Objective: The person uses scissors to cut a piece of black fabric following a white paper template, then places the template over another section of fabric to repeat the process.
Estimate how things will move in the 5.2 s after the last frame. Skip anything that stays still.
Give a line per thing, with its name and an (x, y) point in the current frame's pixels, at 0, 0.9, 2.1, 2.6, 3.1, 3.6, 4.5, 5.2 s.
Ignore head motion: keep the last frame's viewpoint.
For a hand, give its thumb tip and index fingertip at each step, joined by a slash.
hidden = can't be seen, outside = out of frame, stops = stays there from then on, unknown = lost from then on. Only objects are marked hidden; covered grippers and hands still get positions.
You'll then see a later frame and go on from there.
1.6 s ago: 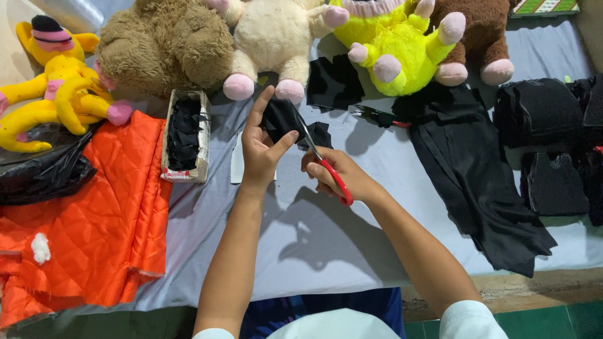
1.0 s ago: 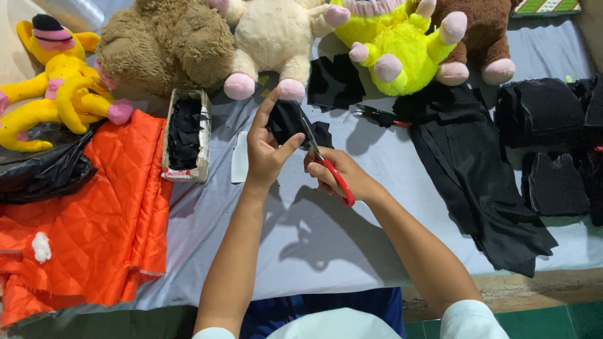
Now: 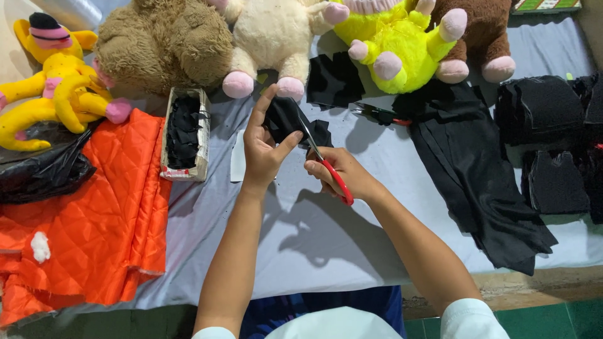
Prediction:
red-handled scissors: (322, 161) (322, 161) (330, 142) (321, 135) (322, 133) (326, 133) stops
black fabric piece: (285, 118) (280, 117) (281, 102) (280, 97) (284, 96) (285, 96) (287, 96) (282, 97)
left hand: (304, 133)/(275, 90) (301, 131)/(270, 89) (306, 122)/(273, 69) (308, 121)/(270, 62) (309, 124)/(273, 60) (310, 124)/(272, 60) (313, 128)/(272, 58) (304, 131)/(269, 57)
right hand: (306, 164)/(316, 177) (308, 162)/(319, 178) (311, 134)/(311, 160) (304, 135)/(304, 152) (304, 136)/(311, 151) (310, 137)/(311, 151) (310, 127)/(317, 150) (309, 133)/(323, 153)

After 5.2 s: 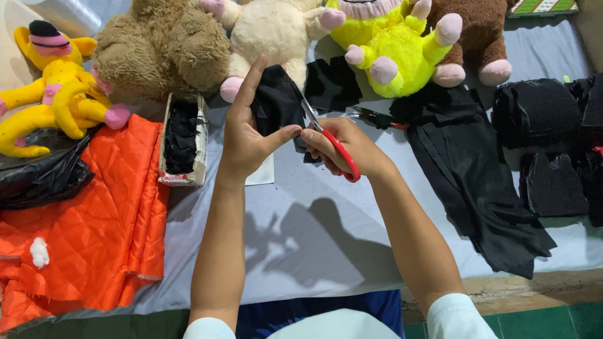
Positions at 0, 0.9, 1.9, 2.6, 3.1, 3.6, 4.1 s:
red-handled scissors: (324, 133) (323, 133) (346, 121) (344, 122) (352, 121) (348, 127) (310, 167)
black fabric piece: (277, 99) (275, 99) (305, 127) (296, 115) (313, 141) (316, 149) (293, 125)
left hand: (300, 133)/(264, 60) (297, 135)/(263, 60) (308, 118)/(313, 105) (305, 111)/(293, 80) (316, 149)/(312, 98) (311, 150)/(316, 133) (288, 134)/(293, 95)
right hand: (304, 134)/(319, 154) (303, 134)/(321, 157) (324, 137)/(320, 132) (326, 134)/(322, 125) (337, 138)/(330, 133) (330, 141)/(333, 133) (319, 183)/(297, 156)

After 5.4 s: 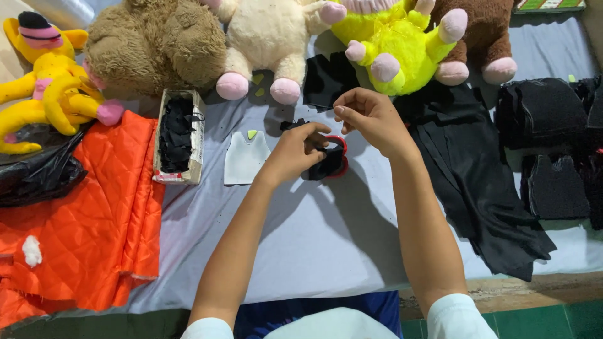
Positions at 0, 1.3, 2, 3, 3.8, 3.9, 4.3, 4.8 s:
black fabric piece: (326, 164) (300, 148) (319, 131) (298, 130) (331, 127) (329, 128) (328, 126) (333, 123)
small black fabric scrap: (294, 125) (294, 125) (294, 125) (294, 125) (268, 113) (237, 105) hidden hidden
left hand: (322, 157)/(329, 132) (285, 146)/(283, 149) (307, 135)/(290, 120) (282, 134)/(282, 127) (267, 117)/(269, 107) (237, 110)/(238, 102) (177, 121)/(140, 85) (300, 143)/(306, 136)
right hand: (337, 109)/(336, 106) (318, 128)/(315, 120) (324, 123)/(318, 122) (306, 132)/(307, 125) (341, 114)/(336, 115) (338, 115)/(332, 116) (338, 112)/(331, 113) (349, 110)/(340, 107)

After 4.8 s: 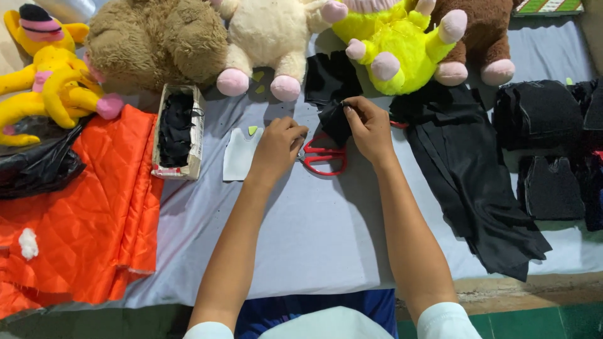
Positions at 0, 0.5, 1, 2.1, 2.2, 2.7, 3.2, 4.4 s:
black fabric piece: (334, 122) (335, 123) (322, 133) (329, 138) (331, 140) (332, 132) (279, 115) (316, 148)
left hand: (301, 141)/(307, 135) (272, 106)/(275, 109) (261, 103)/(258, 100) (310, 133)/(313, 131) (317, 142)/(316, 133) (349, 165)/(337, 112) (261, 99)/(268, 92) (305, 133)/(320, 133)
right hand: (351, 110)/(342, 106) (350, 109)/(341, 107) (338, 115)/(328, 113) (349, 109)/(343, 106) (342, 112)/(336, 111) (349, 117)/(342, 103) (332, 127)/(326, 103) (332, 121)/(334, 119)

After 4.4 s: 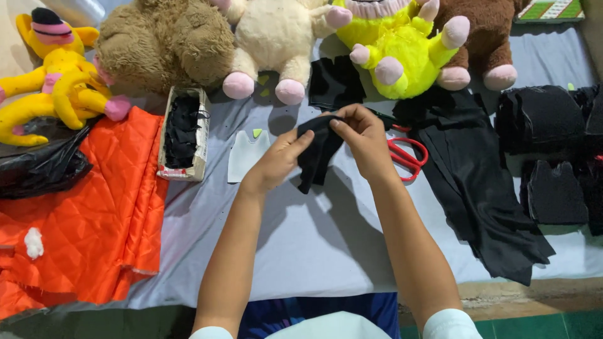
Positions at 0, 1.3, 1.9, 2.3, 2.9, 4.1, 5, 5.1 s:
black fabric piece: (318, 149) (327, 181) (317, 167) (322, 186) stops
white paper template: (245, 156) (245, 156) (245, 156) (245, 156) (245, 156) (254, 176) (294, 170) (299, 172)
small green tailor's chalk: (256, 133) (256, 133) (257, 132) (258, 131) (297, 126) (327, 124) hidden hidden
left hand: (306, 135)/(321, 134) (298, 153)/(298, 151) (301, 153)/(293, 131) (255, 134)/(246, 126) (298, 134)/(294, 120) (268, 156)/(264, 145) (303, 139)/(296, 136) (307, 138)/(298, 137)
right hand: (333, 123)/(335, 120) (331, 136)/(328, 129) (323, 137)/(322, 125) (326, 126)/(325, 117) (315, 126)/(310, 116) (334, 117)/(328, 119) (323, 130)/(317, 132) (302, 156)/(306, 153)

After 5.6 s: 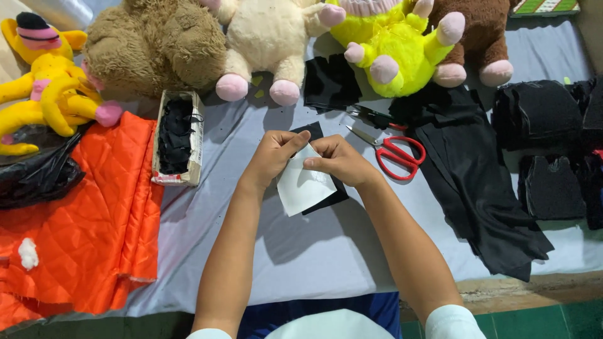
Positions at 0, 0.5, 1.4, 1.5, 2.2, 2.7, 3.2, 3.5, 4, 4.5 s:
white paper template: (303, 184) (304, 160) (306, 159) (306, 158) (307, 158) (311, 156) (308, 158) (307, 158) (306, 160) (317, 156)
small green tailor's chalk: hidden hidden hidden hidden hidden (329, 131) (308, 128) stops
left hand: (310, 132)/(301, 159) (284, 133)/(282, 132) (285, 160)/(282, 136) (287, 159)/(283, 137) (286, 157)/(284, 135) (284, 162)/(285, 137) (284, 162)/(284, 136) (283, 163)/(282, 136) (299, 163)/(306, 142) (320, 167)/(310, 134)
right hand: (304, 160)/(312, 168) (311, 146)/(320, 150) (314, 146)/(319, 125) (314, 145)/(321, 126) (315, 143)/(315, 128) (328, 136)/(321, 127) (325, 143)/(313, 129) stops

